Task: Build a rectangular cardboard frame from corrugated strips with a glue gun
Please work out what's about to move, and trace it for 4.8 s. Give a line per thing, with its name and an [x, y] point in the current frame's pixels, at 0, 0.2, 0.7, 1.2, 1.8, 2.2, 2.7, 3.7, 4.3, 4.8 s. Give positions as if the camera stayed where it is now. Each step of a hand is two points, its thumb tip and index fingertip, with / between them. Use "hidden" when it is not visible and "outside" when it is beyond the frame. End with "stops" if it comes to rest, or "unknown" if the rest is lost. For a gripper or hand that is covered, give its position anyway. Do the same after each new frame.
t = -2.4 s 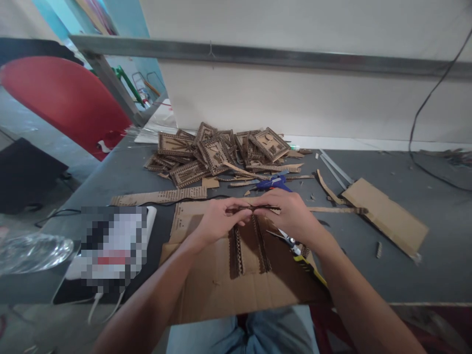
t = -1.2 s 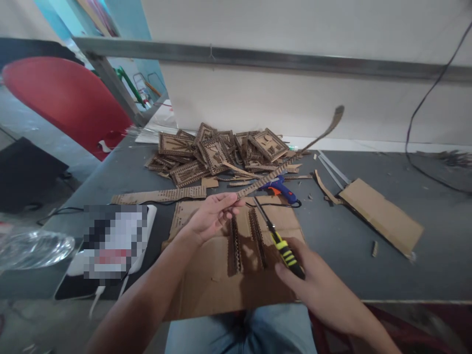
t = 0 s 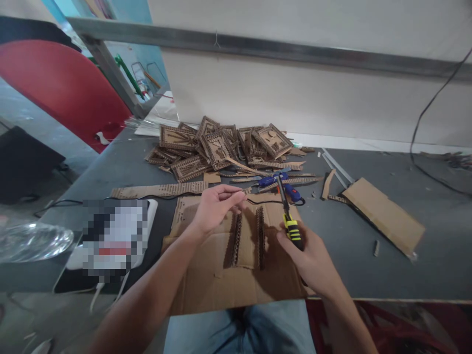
yellow and black snips: [290, 222] [296, 230] [294, 242] [294, 242] [294, 242] [294, 242] [294, 242] [294, 242] [294, 242] [287, 239]
long corrugated cardboard strip: [286, 179] [286, 179] [286, 179] [283, 175] [319, 209] [301, 217] [335, 225] [324, 222] [327, 210] [300, 197]
bunch of short cardboard pieces: [235, 197] [229, 196] [227, 192] [222, 190] [245, 200] [247, 201] [246, 201] [244, 203] [243, 202] [239, 199]
left hand: [248, 194]/[242, 194] [242, 196]/[238, 193] [236, 193]/[237, 190] [235, 188]/[235, 183] [249, 204]/[251, 197] [250, 209]/[253, 200] [248, 202]/[252, 197] [251, 207]/[254, 202] [249, 206]/[253, 202] [247, 201]/[248, 197]
right hand: [279, 231]/[280, 229] [290, 240]/[295, 224] [286, 194]/[282, 191] [275, 181]/[270, 181] [265, 202]/[262, 205] [262, 206]/[259, 201] [261, 206]/[256, 202] [260, 205]/[251, 202] [270, 201]/[263, 201] [294, 261]/[292, 223]

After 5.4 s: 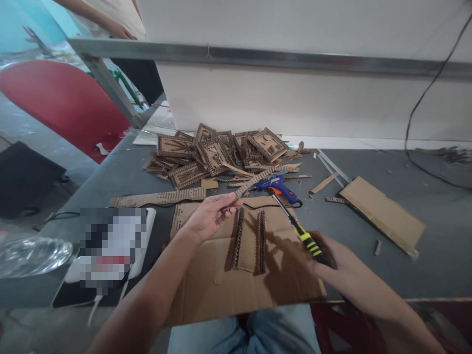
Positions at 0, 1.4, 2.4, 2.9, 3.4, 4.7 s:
yellow and black snips: [308, 241] [268, 234] [280, 237] [293, 241] [293, 254] [293, 254]
long corrugated cardboard strip: [270, 172] [270, 180] [272, 180] [272, 180] [270, 183] [302, 211]
bunch of short cardboard pieces: [229, 205] [235, 206] [225, 199] [222, 199] [220, 198] [235, 203]
left hand: [236, 195]/[237, 199] [242, 199]/[243, 204] [239, 199]/[237, 198] [231, 201]/[232, 197] [226, 200]/[231, 196] [240, 206]/[239, 203]
right hand: [308, 260]/[295, 242] [260, 246]/[262, 247] [274, 245]/[273, 234] [290, 234]/[293, 222] [266, 197]/[257, 196] [255, 205]/[248, 206]

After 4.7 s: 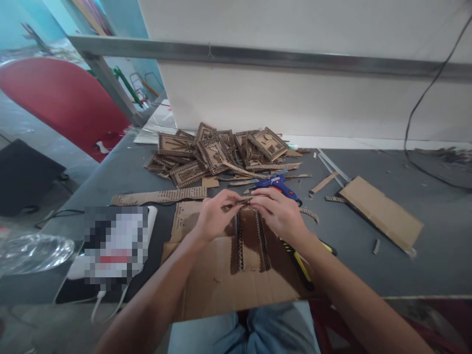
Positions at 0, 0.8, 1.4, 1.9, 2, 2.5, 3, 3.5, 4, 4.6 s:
left hand: [241, 205]/[240, 201] [241, 209]/[248, 201] [246, 205]/[248, 200] [246, 206]/[250, 200] stops

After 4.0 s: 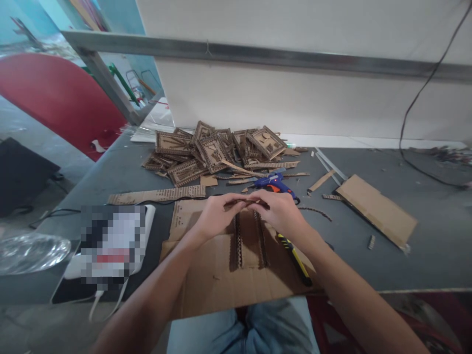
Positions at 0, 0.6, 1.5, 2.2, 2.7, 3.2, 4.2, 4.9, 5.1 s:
yellow and black snips: [291, 249] [291, 249] [291, 249] [295, 240] [323, 255] [274, 245] [266, 242] [296, 249] [296, 248]
long corrugated cardboard strip: [303, 207] [301, 208] [284, 203] [279, 179] [277, 181] [280, 183] [269, 189] [270, 193] [270, 193]
bunch of short cardboard pieces: [239, 202] [238, 203] [229, 199] [234, 200] [235, 202] [238, 203] [238, 203] [219, 191] [223, 194]
left hand: [245, 203]/[249, 199] [243, 203]/[250, 199] [240, 198]/[242, 198] [242, 196]/[240, 199] [243, 197]/[242, 200] [245, 198]/[245, 201] [243, 197]/[243, 199] [228, 193]/[227, 189] [228, 196]/[230, 193]
right hand: [252, 204]/[247, 201] [250, 204]/[246, 202] [315, 232]/[318, 224] [304, 260]/[301, 238] [342, 285]/[314, 266] [282, 275]/[265, 252] [268, 267]/[259, 248] [305, 277]/[311, 246] [304, 275]/[311, 243]

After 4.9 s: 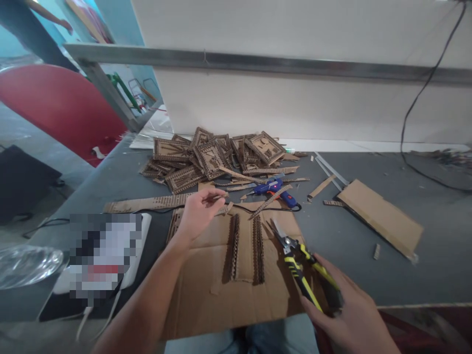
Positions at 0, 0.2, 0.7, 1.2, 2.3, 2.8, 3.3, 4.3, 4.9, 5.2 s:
yellow and black snips: [297, 261] [298, 259] [296, 258] [297, 263] [297, 263] [297, 263] [297, 263] [298, 262] [282, 265] [278, 262]
long corrugated cardboard strip: [269, 201] [269, 201] [269, 201] [262, 209] [282, 230] [288, 231] [285, 230] [273, 201] [278, 208] [282, 213]
bunch of short cardboard pieces: [217, 199] [221, 201] [217, 201] [224, 202] [239, 213] [240, 217] [238, 214] [234, 209] [239, 216] [239, 218]
left hand: [227, 201]/[226, 196] [226, 204]/[228, 200] [226, 201]/[226, 193] [234, 203]/[236, 199] [246, 218]/[252, 214] [249, 225]/[253, 216] [248, 221]/[250, 212] [242, 206]/[239, 206] [244, 212]/[243, 216] [247, 216]/[247, 219]
right hand: [307, 291]/[313, 256] [306, 288]/[313, 253] [300, 262]/[299, 241] [269, 210]/[263, 215] [254, 218]/[256, 213] [259, 220]/[257, 216] [258, 218]/[254, 215] [310, 287]/[308, 252] [285, 298]/[272, 259] [281, 288]/[267, 256]

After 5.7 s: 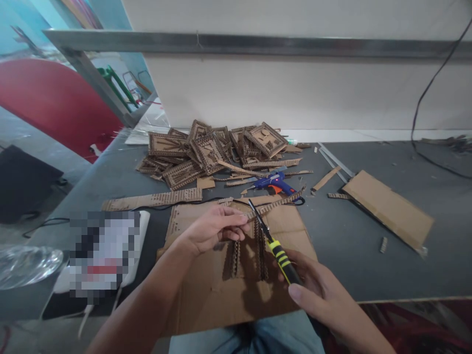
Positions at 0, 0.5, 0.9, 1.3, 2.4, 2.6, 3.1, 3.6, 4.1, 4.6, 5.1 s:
yellow and black snips: [282, 258] [283, 260] [280, 257] [276, 257] [299, 246] [313, 248] [301, 227] [309, 227] stops
long corrugated cardboard strip: [276, 205] [278, 205] [276, 205] [273, 204] [299, 210] stops
bunch of short cardboard pieces: [239, 221] [241, 223] [241, 221] [242, 218] [235, 203] [231, 197] [226, 197] [237, 196] [245, 198] [244, 204] [244, 205]
left hand: [252, 221]/[248, 226] [253, 221]/[249, 227] [253, 220]/[251, 228] [252, 218]/[249, 224] [243, 208]/[242, 210] [239, 201]/[236, 195] [234, 197]/[234, 193] [233, 198]/[236, 193] [241, 202]/[243, 198] [243, 206]/[247, 204] [242, 208]/[247, 206]
right hand: [286, 282]/[268, 253] [291, 288]/[270, 255] [283, 285]/[267, 252] [279, 285]/[266, 253] [290, 264]/[286, 252] [304, 259]/[302, 238] [305, 239]/[304, 218] [243, 203]/[240, 191] [249, 200]/[246, 192] [247, 208]/[244, 202] [250, 207]/[241, 205]

